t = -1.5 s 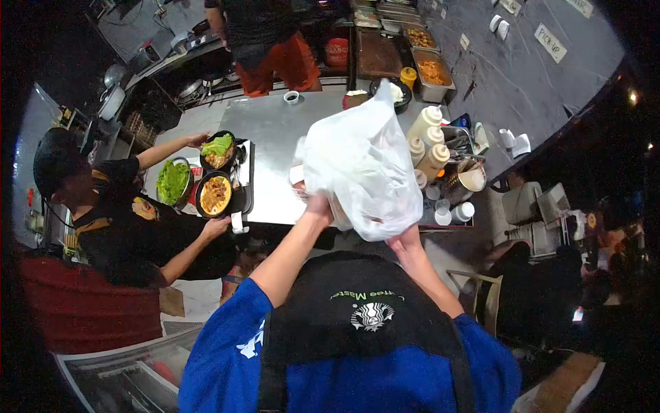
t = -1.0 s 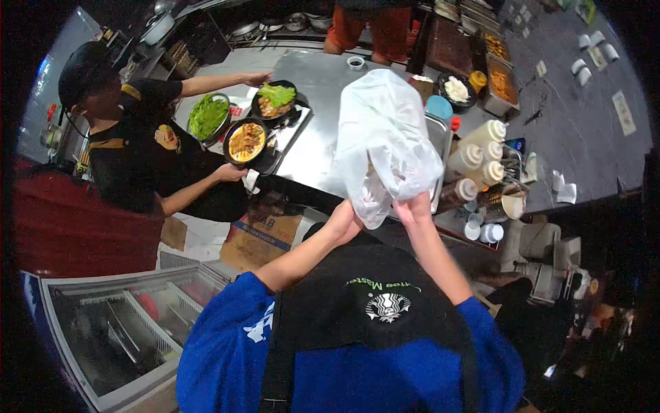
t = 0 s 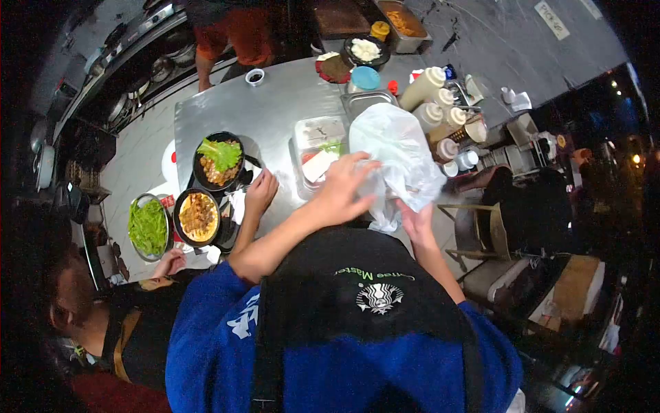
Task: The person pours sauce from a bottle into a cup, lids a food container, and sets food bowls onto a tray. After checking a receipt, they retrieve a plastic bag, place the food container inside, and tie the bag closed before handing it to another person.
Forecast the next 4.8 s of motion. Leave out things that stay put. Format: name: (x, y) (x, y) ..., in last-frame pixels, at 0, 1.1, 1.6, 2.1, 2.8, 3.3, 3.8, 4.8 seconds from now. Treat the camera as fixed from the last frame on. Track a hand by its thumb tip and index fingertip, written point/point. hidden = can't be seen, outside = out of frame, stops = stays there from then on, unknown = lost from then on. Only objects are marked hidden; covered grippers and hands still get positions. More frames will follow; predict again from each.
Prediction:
white plastic bag: (395, 157) (414, 125) (439, 123) (448, 120) (437, 137) (437, 142) (436, 148) (429, 161)
clear lidded food container: hidden hidden (415, 136) (392, 146) (392, 146) (392, 146) hidden hidden
small wooden stick: hidden hidden hidden (470, 117) (444, 122) (433, 142) hidden hidden
left hand: (370, 196)/(377, 167) (420, 53)/(422, 63) (409, 81)/(414, 72) (415, 71)/(421, 67) (425, 79)/(429, 77) (419, 79)/(419, 76) (444, 108)/(439, 94) (441, 117)/(439, 111)
right hand: (424, 184)/(414, 174) (478, 170)/(473, 158) (487, 157)/(480, 141) (481, 114)/(481, 115) (465, 148)/(468, 139) (476, 161)/(472, 154) (457, 120)/(450, 101) (453, 104)/(431, 110)

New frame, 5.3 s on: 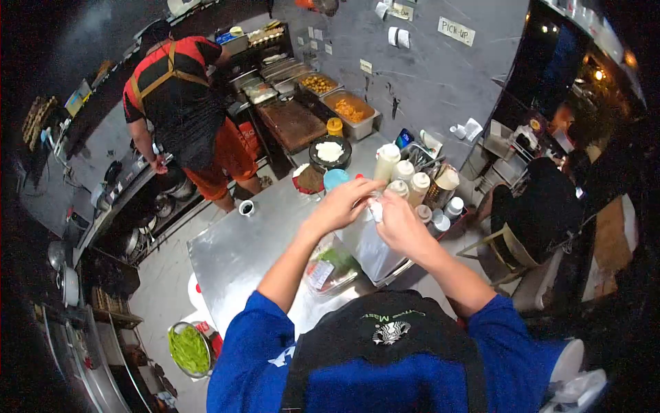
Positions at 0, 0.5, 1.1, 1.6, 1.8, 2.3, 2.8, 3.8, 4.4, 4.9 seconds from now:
white plastic bag: (378, 246) (351, 256) (315, 283) (421, 299) (483, 280) (559, 293) (577, 266) (592, 213) (593, 231) (597, 232)
left hand: (368, 200)/(376, 189) (350, 205)/(350, 196) (242, 216)/(237, 223) (445, 225)/(444, 216) (438, 228)/(443, 231) (535, 269)/(538, 278) (557, 262)/(557, 265) (584, 212)/(584, 222) (579, 232)/(578, 234) (578, 177)/(577, 178)
right hand: (381, 213)/(377, 204) (355, 220)/(362, 218) (380, 271)/(390, 271) (483, 234)/(468, 254) (560, 224)/(545, 256) (600, 256)/(592, 277) (609, 242)/(602, 257) (622, 212)/(614, 218) (619, 225)/(612, 233) (616, 233)/(612, 238)

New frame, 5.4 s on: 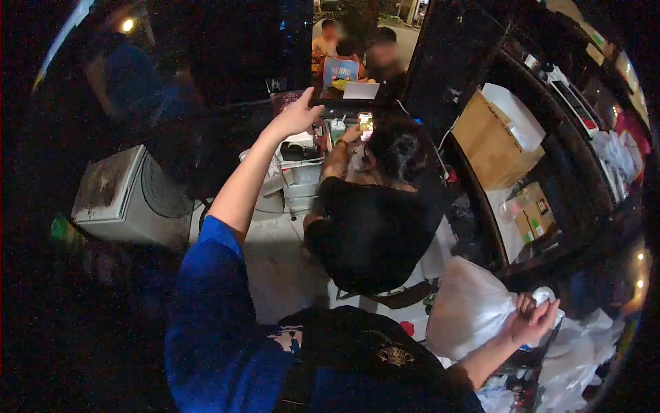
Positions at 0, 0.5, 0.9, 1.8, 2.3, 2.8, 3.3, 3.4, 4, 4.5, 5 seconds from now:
white plastic bag: (471, 308) (441, 294) (418, 281) (370, 263) (370, 263) (375, 278) (397, 301) (395, 303) (397, 304) (409, 296) (451, 320)
left hand: (321, 108)/(313, 88) (284, 71)/(269, 58) (243, 90)/(226, 85) (355, 232)/(373, 251) (347, 233)/(376, 242) (346, 253)/(372, 246) (371, 282)/(388, 277) (369, 286)/(385, 279) (364, 283)/(383, 285) (370, 275)/(390, 277) (363, 276)/(380, 283)
right hand: (558, 303)/(537, 321) (537, 302)/(540, 286) (515, 290)/(520, 264) (456, 237)/(425, 250) (455, 235)/(426, 272) (478, 248)/(452, 282) (495, 270)/(472, 304) (495, 273)/(471, 306) (499, 279)/(472, 312) (507, 273)/(477, 307) (511, 308)/(469, 321)

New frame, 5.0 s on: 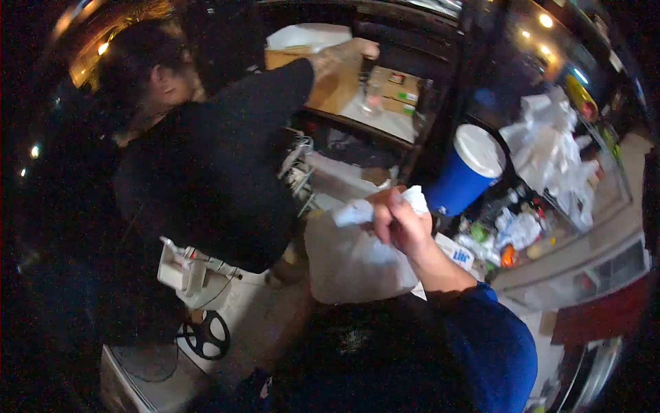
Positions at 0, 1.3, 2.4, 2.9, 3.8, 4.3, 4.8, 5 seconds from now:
white plastic bag: (359, 253) (417, 215) (359, 128) (328, 123) (325, 105) (314, 115) (292, 116) (284, 122)
left hand: (294, 276)/(313, 266) (432, 237)/(439, 224) (358, 321)/(358, 325) (394, 283)/(397, 288) (402, 276)/(404, 277) (410, 278)/(413, 281) (410, 279)/(410, 283) (417, 287)/(418, 290)
right hand: (400, 188)/(381, 234) (512, 128)/(512, 149) (383, 31)/(388, 48) (333, 37)/(341, 50) (329, 18)/(334, 30) (316, 29)/(323, 42) (296, 59)/(298, 65) (292, 84)/(294, 89)

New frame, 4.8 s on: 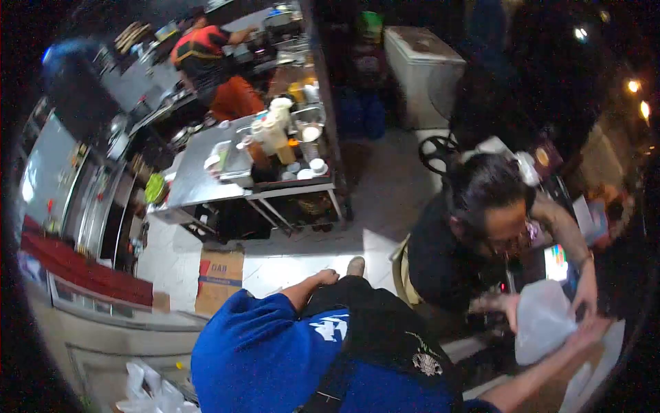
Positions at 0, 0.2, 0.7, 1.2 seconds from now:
left hand: (337, 275)/(335, 277) (328, 270)/(324, 272) (295, 232)/(294, 236) (254, 213)/(254, 219)
right hand: (595, 308)/(588, 310) (574, 284)/(568, 286) (514, 232)/(518, 239) (470, 69)/(487, 69)

